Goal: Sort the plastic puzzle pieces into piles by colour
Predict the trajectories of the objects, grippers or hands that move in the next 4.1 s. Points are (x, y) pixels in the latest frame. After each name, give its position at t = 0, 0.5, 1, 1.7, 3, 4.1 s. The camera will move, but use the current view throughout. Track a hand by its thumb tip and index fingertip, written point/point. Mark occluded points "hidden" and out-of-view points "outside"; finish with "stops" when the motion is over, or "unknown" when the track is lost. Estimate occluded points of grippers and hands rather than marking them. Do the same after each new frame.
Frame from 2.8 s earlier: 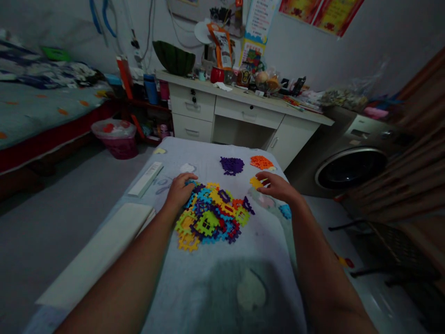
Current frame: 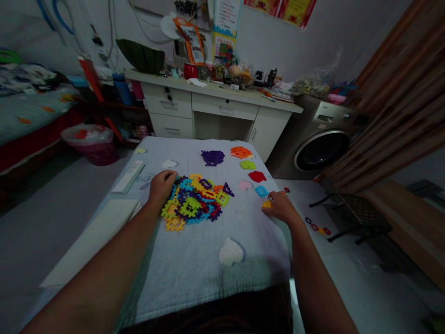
purple puzzle piece: (228, 190) (228, 191) (221, 171) (206, 160) hidden hidden
purple puzzle piece: (206, 184) (206, 184) (206, 184) (206, 184) (212, 176) (206, 159)
left hand: (176, 174)/(178, 175) (174, 178)/(178, 176) (175, 178)/(178, 175) (175, 177)/(177, 174) (172, 177)/(175, 180) (171, 183)/(175, 185)
right hand: (265, 207)/(268, 197) (232, 196)/(227, 191) (229, 175)/(226, 174) (211, 164)/(211, 161) (219, 175)/(217, 177) (215, 158)/(211, 157)

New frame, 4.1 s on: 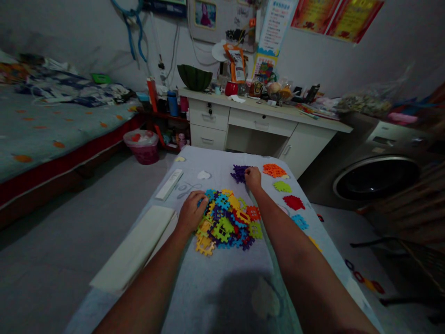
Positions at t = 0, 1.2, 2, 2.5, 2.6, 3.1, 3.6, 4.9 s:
light blue puzzle piece: (222, 200) (215, 190) (252, 203) (294, 212) (302, 216) (299, 218) stops
left hand: (207, 199)/(209, 200) (200, 200)/(202, 189) (211, 203)/(213, 198) stops
right hand: (248, 175)/(244, 173) (222, 189)/(219, 186) (255, 211)/(252, 201) (293, 217)/(294, 208) (302, 222)/(303, 212) (296, 223)/(302, 213) (288, 204)/(295, 194) (294, 223)/(301, 210)

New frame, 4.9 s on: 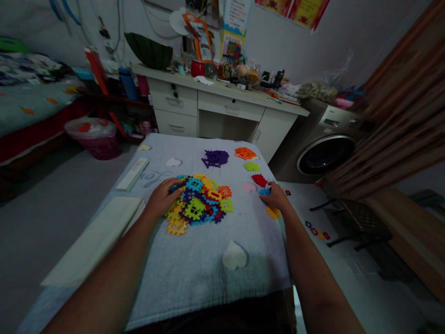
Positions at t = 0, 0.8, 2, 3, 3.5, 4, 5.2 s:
orange square puzzle piece: (225, 192) (225, 192) (224, 192) (244, 153) stops
right hand: (261, 196)/(267, 184) (267, 215)/(272, 201) (232, 196)/(224, 190) (247, 154)/(250, 154) unknown

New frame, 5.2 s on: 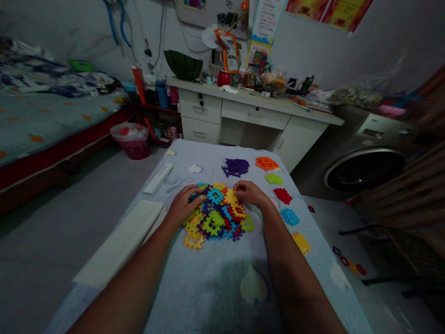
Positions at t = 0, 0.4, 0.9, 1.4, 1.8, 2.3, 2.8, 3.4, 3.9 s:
yellow puzzle piece: (232, 197) (246, 183) (290, 217) (300, 246) (299, 249) (299, 249) (299, 249) (299, 249) hidden
yellow open-frame puzzle piece: (238, 211) (238, 211) (238, 211) (238, 211) (238, 211) (237, 211) (241, 213) (278, 222) (293, 244)
right hand: (235, 195)/(234, 192) (252, 182)/(253, 179) (293, 214)/(289, 208) (304, 242)/(299, 237) (291, 231)/(287, 224) (244, 217)/(234, 206) (244, 213)/(241, 206) (284, 220)/(281, 214) (300, 240)/(296, 238)

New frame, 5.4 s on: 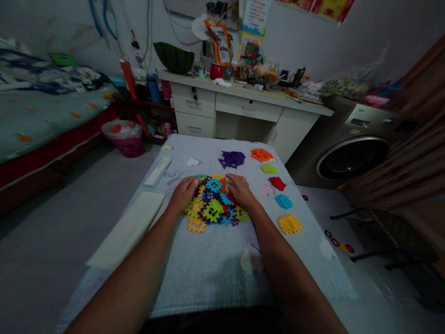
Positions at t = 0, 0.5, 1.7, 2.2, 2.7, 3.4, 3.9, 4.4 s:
orange puzzle piece: (224, 185) (228, 181) hidden (262, 153) (262, 153) hidden hidden hidden
light blue puzzle piece: (214, 186) (214, 186) (214, 186) (214, 186) (214, 186) (228, 180) (283, 195) hidden
left hand: (197, 181)/(201, 182) (188, 176)/(197, 178) (197, 180)/(202, 182) (197, 180)/(202, 182) (196, 180)/(200, 180) (197, 181)/(200, 180) stops

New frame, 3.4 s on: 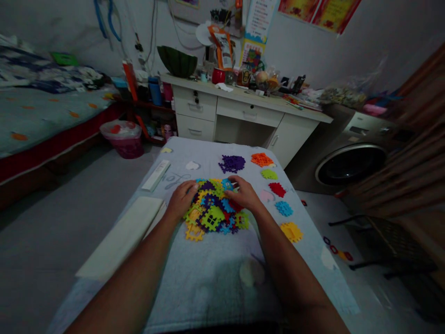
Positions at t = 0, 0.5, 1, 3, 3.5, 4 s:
light blue puzzle piece: (229, 186) (283, 202) hidden (284, 207) stops
right hand: (227, 193)/(227, 180) (281, 208)/(281, 197) (269, 202)/(269, 192) (283, 173)/(281, 171) (223, 186)/(222, 183) (228, 187)/(224, 184)

